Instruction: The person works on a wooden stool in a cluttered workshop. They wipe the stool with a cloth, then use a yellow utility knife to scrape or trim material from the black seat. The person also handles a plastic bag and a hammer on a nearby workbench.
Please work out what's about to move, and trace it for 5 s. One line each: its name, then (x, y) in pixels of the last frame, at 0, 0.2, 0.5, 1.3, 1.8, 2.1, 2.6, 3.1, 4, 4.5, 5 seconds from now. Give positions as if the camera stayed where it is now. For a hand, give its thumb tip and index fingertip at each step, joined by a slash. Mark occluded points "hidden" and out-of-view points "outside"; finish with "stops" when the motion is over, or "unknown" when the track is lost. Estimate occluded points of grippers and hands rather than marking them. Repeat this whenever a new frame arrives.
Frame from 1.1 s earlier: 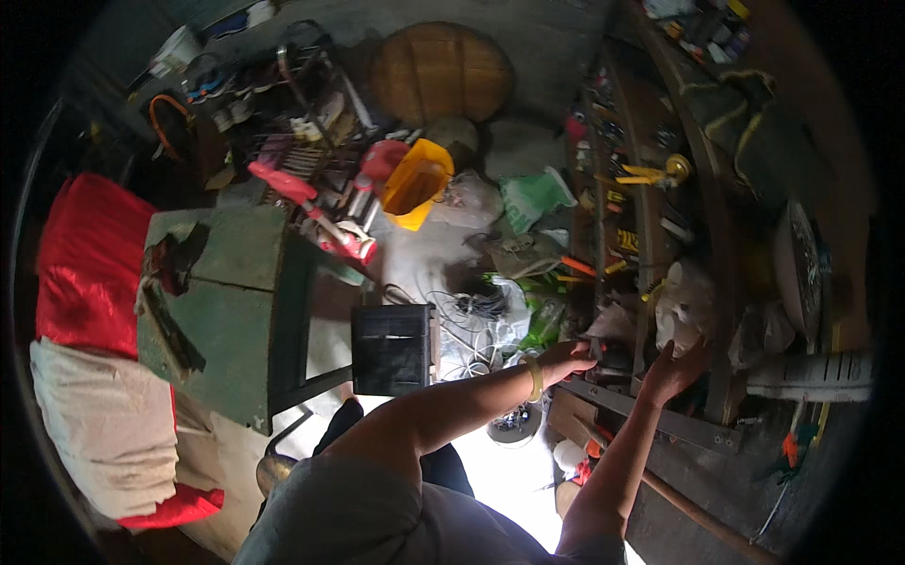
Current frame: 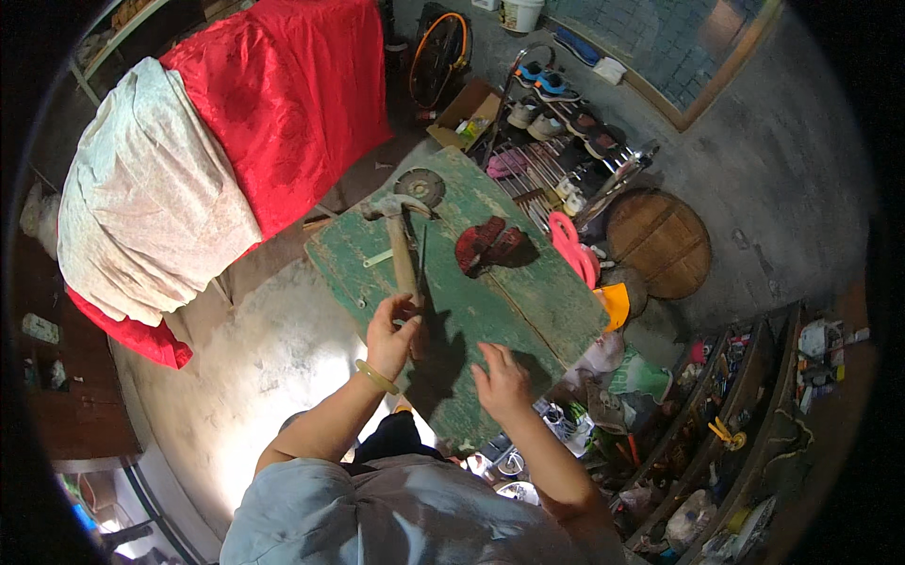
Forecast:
claw hammer with wooden handle: (400, 251) (397, 255) (400, 250) (425, 242) (445, 242) (449, 246) (455, 257) (453, 261) stops
yellow-handled screwdriver: (421, 275) (421, 275) (421, 275) (421, 275) (421, 275) (421, 275) (421, 275) (421, 275) (423, 296) stops
flat metal strip: (382, 257) (382, 257) (382, 257) (395, 254) (398, 261) (394, 262) (417, 276) (433, 269) (407, 250) (408, 177) (435, 188)
left hand: (417, 322)/(410, 299) (384, 307)/(378, 289) (373, 298)/(368, 283) (380, 276)/(376, 261) (382, 275)/(374, 270) (388, 287)/(383, 287) (412, 301)/(410, 298) (426, 291)/(424, 290) (399, 275)/(398, 274) (396, 195)/(391, 192) (416, 195)/(411, 190)
right hand: (475, 368)/(485, 344) (421, 344)/(438, 317) (407, 335)/(430, 303) (441, 322)/(457, 291) (450, 320)/(468, 294) (452, 325)/(470, 298) (460, 335)/(475, 309) (460, 339)/(479, 311) (439, 346)/(449, 316) stops

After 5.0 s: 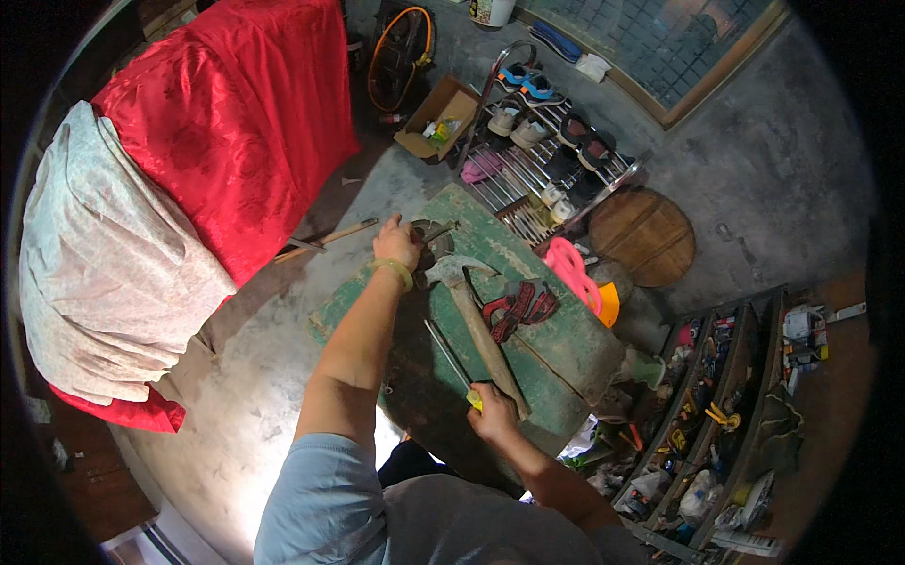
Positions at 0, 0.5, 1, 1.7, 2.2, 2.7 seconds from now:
flat metal strip: (438, 233) (429, 228) (414, 236) (411, 250) (415, 242) (421, 240)
left hand: (418, 244)/(412, 239) (410, 243)/(405, 237) (396, 247)/(388, 244) (405, 260)/(387, 252) (420, 252)/(388, 231) (417, 241)/(394, 229)

